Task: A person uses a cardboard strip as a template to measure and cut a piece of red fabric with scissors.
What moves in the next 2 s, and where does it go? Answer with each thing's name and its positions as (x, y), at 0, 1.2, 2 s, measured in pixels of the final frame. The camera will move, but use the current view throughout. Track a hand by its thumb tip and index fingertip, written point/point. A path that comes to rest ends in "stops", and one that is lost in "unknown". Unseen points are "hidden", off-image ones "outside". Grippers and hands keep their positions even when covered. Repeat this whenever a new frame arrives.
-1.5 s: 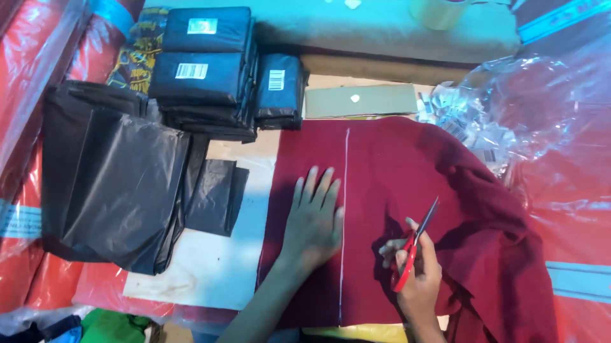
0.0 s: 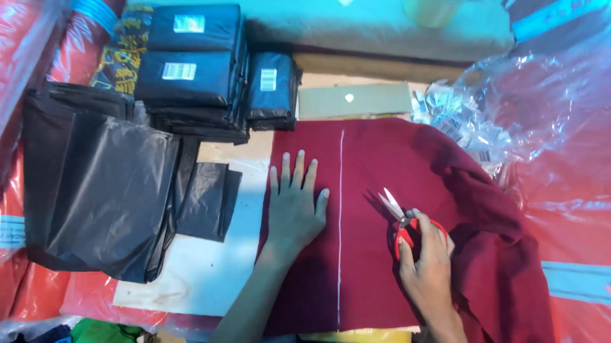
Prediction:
red-handled scissors: (406, 224) (410, 256) (386, 339)
left hand: (327, 190)/(317, 162) (282, 263)/(279, 233) (261, 330)/(261, 331)
right hand: (400, 241)/(417, 212) (409, 274)/(423, 244) outside/(384, 324)

